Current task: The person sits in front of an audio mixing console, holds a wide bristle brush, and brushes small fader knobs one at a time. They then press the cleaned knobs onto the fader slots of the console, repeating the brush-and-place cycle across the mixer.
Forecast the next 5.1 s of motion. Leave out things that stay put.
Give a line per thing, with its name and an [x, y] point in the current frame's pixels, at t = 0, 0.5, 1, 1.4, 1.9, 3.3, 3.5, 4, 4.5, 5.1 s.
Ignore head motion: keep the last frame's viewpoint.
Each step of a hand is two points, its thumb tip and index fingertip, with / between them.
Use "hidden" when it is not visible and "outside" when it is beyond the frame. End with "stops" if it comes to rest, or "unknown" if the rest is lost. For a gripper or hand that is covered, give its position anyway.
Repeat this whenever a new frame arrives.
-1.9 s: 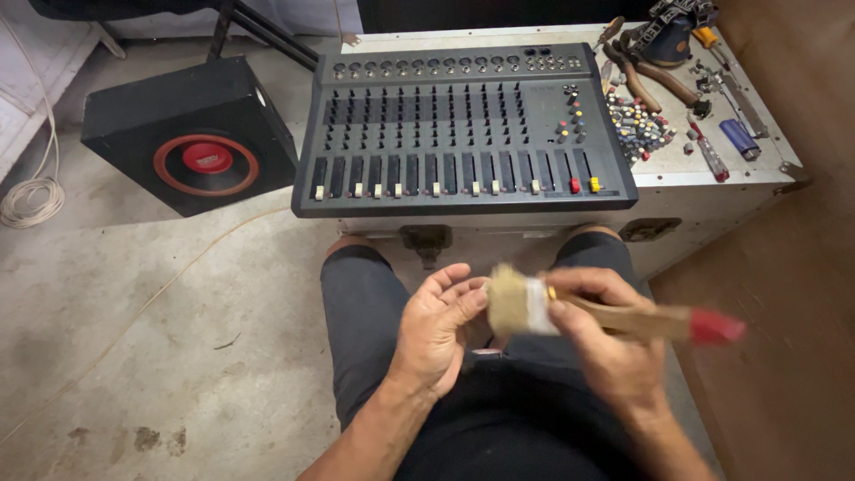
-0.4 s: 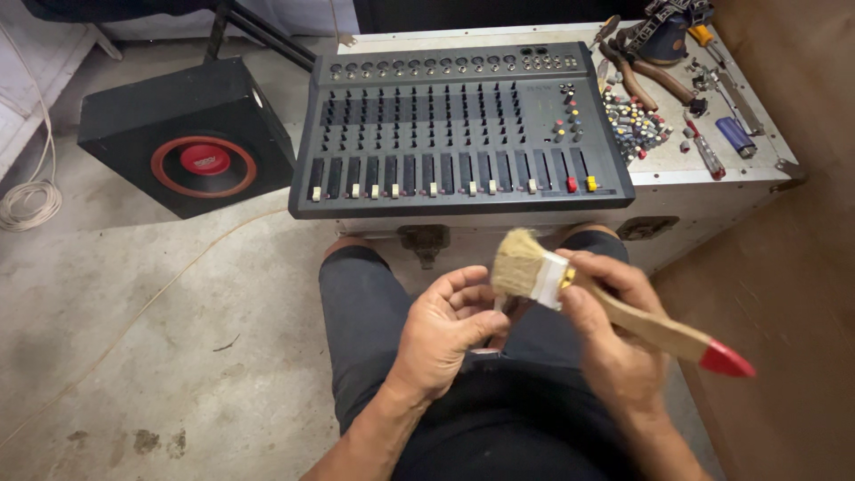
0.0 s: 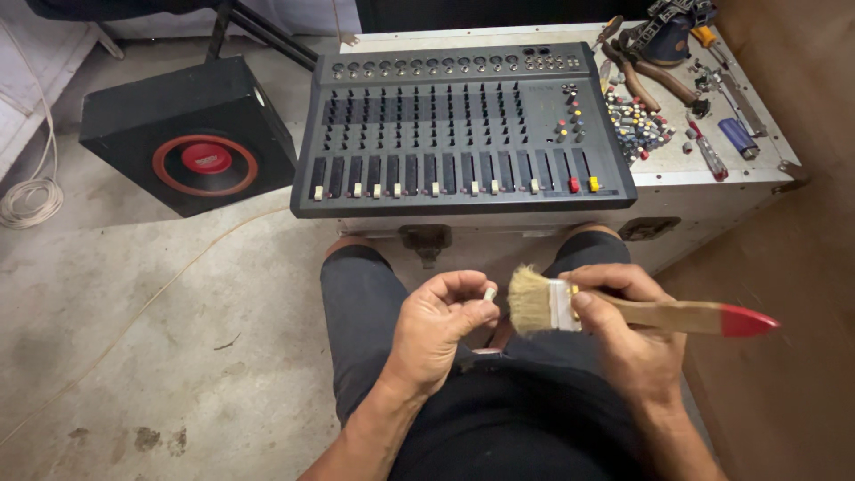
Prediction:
wide bristle brush with red-tipped wooden handle: [628, 311] [610, 301] [637, 286] [624, 290] [626, 291] [611, 290] [611, 290] [623, 296] [624, 290] [612, 276]
left hand: [487, 304]/[484, 279] [489, 311]/[496, 297] [483, 308]/[487, 291] [475, 295]/[480, 280] [478, 298]/[483, 287] [464, 288]/[469, 293] [474, 297]/[467, 295] [469, 291]/[471, 282] [482, 298]/[486, 294] [475, 293]/[480, 286]
right hand: [583, 293]/[579, 277] [576, 293]/[569, 279] [621, 265]/[613, 247] [601, 272]/[590, 256] [592, 274]/[595, 258] [586, 273]/[581, 257] [586, 273]/[582, 257] [594, 285]/[586, 272] [597, 272]/[590, 259] [621, 249]/[589, 236]

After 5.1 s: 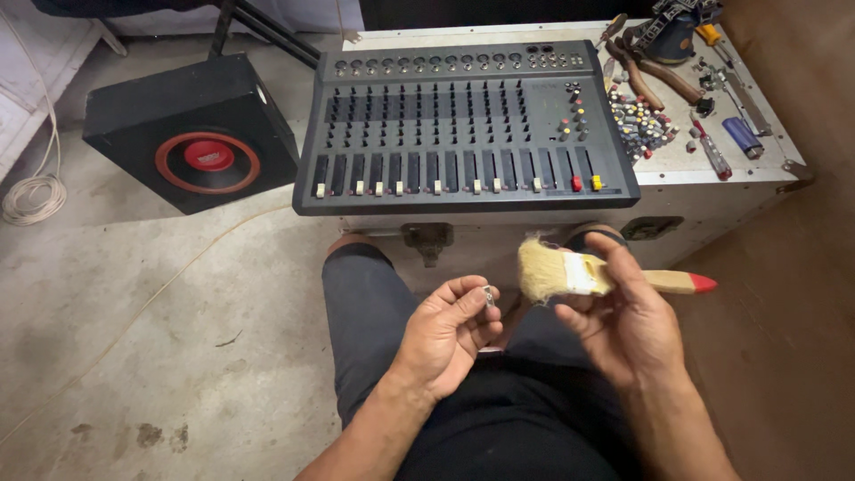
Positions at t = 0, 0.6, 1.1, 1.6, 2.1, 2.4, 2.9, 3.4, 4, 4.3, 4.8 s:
wide bristle brush with red-tipped wooden handle: [612, 277] [602, 300] [609, 296] [630, 286] [625, 286] [600, 296] [639, 278] [603, 287] [622, 278] [622, 277] [630, 285]
small white fader knob: [488, 295] [491, 291] [495, 296] [493, 300] [490, 296] [487, 292] [503, 306] [496, 303] [490, 294] stops
left hand: [474, 293]/[479, 286] [478, 291]/[483, 282] [482, 302]/[489, 292] [481, 302]/[489, 288] [478, 295]/[486, 283] [478, 293]/[484, 280] [492, 306]/[501, 292] [489, 301]/[499, 292] [471, 284]/[484, 285] [473, 289]/[480, 285] [479, 293]/[484, 275]
right hand: [621, 250]/[589, 236] [575, 303]/[561, 283] [577, 293]/[566, 276] [600, 272]/[600, 252] [593, 275]/[590, 255] [578, 293]/[562, 279] [619, 262]/[610, 249] [576, 275]/[567, 264] [599, 265]/[598, 251] [595, 264]/[593, 251] [598, 266]/[604, 243]

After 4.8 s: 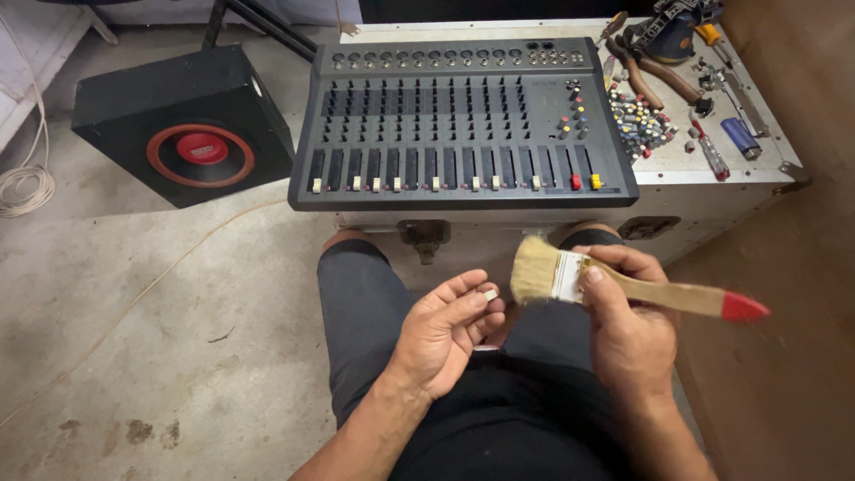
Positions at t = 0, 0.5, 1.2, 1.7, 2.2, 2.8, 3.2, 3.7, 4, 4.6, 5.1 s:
wide bristle brush with red-tipped wooden handle: [627, 290] [597, 309] [598, 302] [597, 300] [583, 309] [603, 279] [566, 242] [538, 227] [536, 236] [530, 239] [528, 239]
small white fader knob: [490, 294] [480, 286] [475, 282] [471, 280] [466, 272] [460, 264] [420, 225] [379, 175] [374, 158] [377, 159] [374, 151]
left hand: [475, 296]/[481, 277] [472, 294]/[464, 268] [473, 295]/[460, 261] [467, 290]/[460, 260] [475, 296]/[467, 269] [469, 280]/[467, 267] [436, 251]/[434, 241] [410, 235]/[394, 214] [405, 233]/[375, 188] [403, 237]/[384, 197] [395, 235]/[395, 201]
right hand: [595, 271]/[602, 248] [554, 303]/[549, 287] [561, 296]/[557, 283] [557, 294]/[555, 282] [543, 301]/[543, 280] [564, 269]/[562, 263] [534, 234]/[533, 226] [508, 221]/[508, 212] [507, 227]/[507, 218] [503, 230]/[503, 222] [500, 231]/[500, 223]

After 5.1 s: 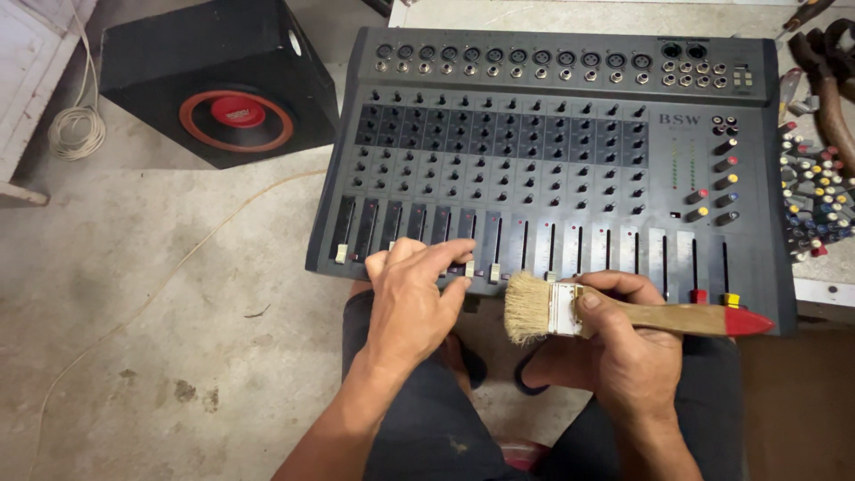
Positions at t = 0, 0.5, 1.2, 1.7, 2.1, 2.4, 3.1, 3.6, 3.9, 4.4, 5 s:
wide bristle brush with red-tipped wooden handle: [625, 314] [638, 309] [634, 295] [609, 306] [610, 301] [610, 302] [606, 302] [610, 309] [644, 321] [670, 371] [673, 390]
small white fader knob: [470, 269] [469, 266] [467, 270] [451, 271] stops
small white fader knob: hidden hidden hidden hidden hidden hidden [415, 257] [456, 280] [480, 290] [513, 289] [536, 356]
left hand: [466, 283]/[471, 245] [469, 277]/[467, 258] [473, 284]/[473, 254] [457, 284]/[449, 242] [448, 284]/[447, 253] [448, 276]/[448, 254] [445, 268]/[443, 244] [462, 285]/[463, 259] [480, 293]/[489, 271] [512, 290]/[520, 268] [527, 359]/[541, 323]
right hand: [591, 297]/[592, 282] [604, 288]/[607, 274] [611, 274]/[617, 259] [576, 287]/[580, 269] [577, 280]/[579, 264] [579, 283]/[582, 266] [576, 283]/[579, 264] [582, 291]/[583, 277] [613, 298]/[613, 280] [621, 352]/[603, 338] [663, 384]/[640, 339]

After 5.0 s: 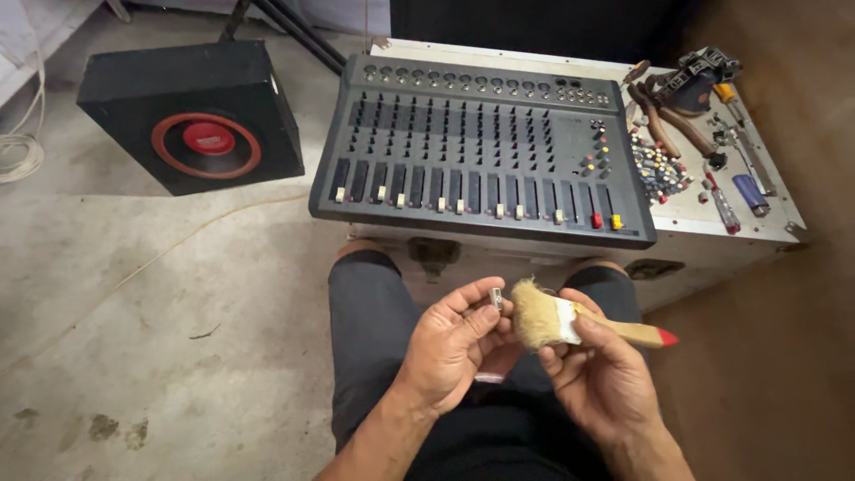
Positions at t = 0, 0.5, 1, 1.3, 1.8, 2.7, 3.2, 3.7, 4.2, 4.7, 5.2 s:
wide bristle brush with red-tipped wooden handle: [593, 325] [624, 347] [629, 349] [641, 344] [633, 340] [612, 344] [623, 338] [623, 334] [623, 335] [618, 329] [611, 336]
left hand: [489, 311]/[497, 285] [487, 311]/[500, 299] [492, 325]/[506, 315] [490, 322]/[501, 307] [494, 321]/[498, 297] [491, 323]/[489, 299] [484, 311]/[491, 292] [481, 306]/[491, 289] [486, 307]/[493, 300] [502, 324]/[508, 312] [489, 308]/[492, 296]
right hand: [586, 318]/[567, 294] [586, 339]/[581, 311] [586, 337]/[585, 309] [591, 321]/[600, 291] [583, 318]/[588, 289] [563, 336]/[560, 314] [574, 328]/[570, 309] [574, 322]/[570, 304] [571, 319]/[569, 302] [565, 314]/[568, 297] [552, 325]/[551, 312]

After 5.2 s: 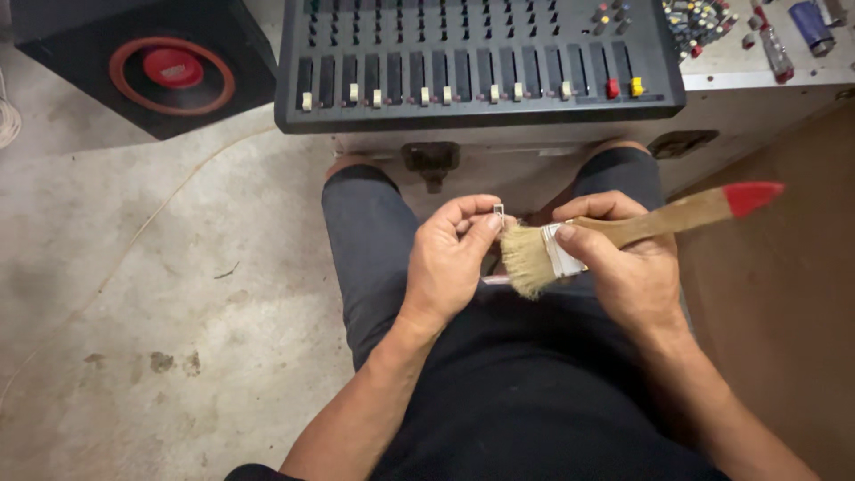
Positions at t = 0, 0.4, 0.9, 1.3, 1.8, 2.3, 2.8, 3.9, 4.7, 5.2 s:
wide bristle brush with red-tipped wooden handle: [632, 232] [638, 220] [632, 208] [627, 216] [619, 223] [625, 217] [623, 224] [641, 227] [645, 226] [612, 232]
small white fader knob: [498, 211] [501, 204] [509, 201] [505, 199] [505, 199] [511, 196] [508, 197] [496, 202] [496, 214] [491, 213]
left hand: [494, 218]/[497, 204] [497, 211]/[500, 200] [503, 207]/[508, 193] [500, 204]/[506, 191] [501, 200]/[506, 189] [506, 202]/[509, 188] [502, 198]/[508, 186] [487, 208]/[493, 188] [485, 217]/[492, 201] [488, 214]/[485, 202]
right hand: [564, 228]/[563, 214] [588, 206]/[589, 188] [590, 192]/[595, 177] [573, 209]/[573, 191] [571, 215]/[570, 201] [586, 207]/[590, 193] [585, 209]/[588, 196] [587, 211]/[585, 204] [590, 206]/[587, 197] [566, 228]/[564, 211]

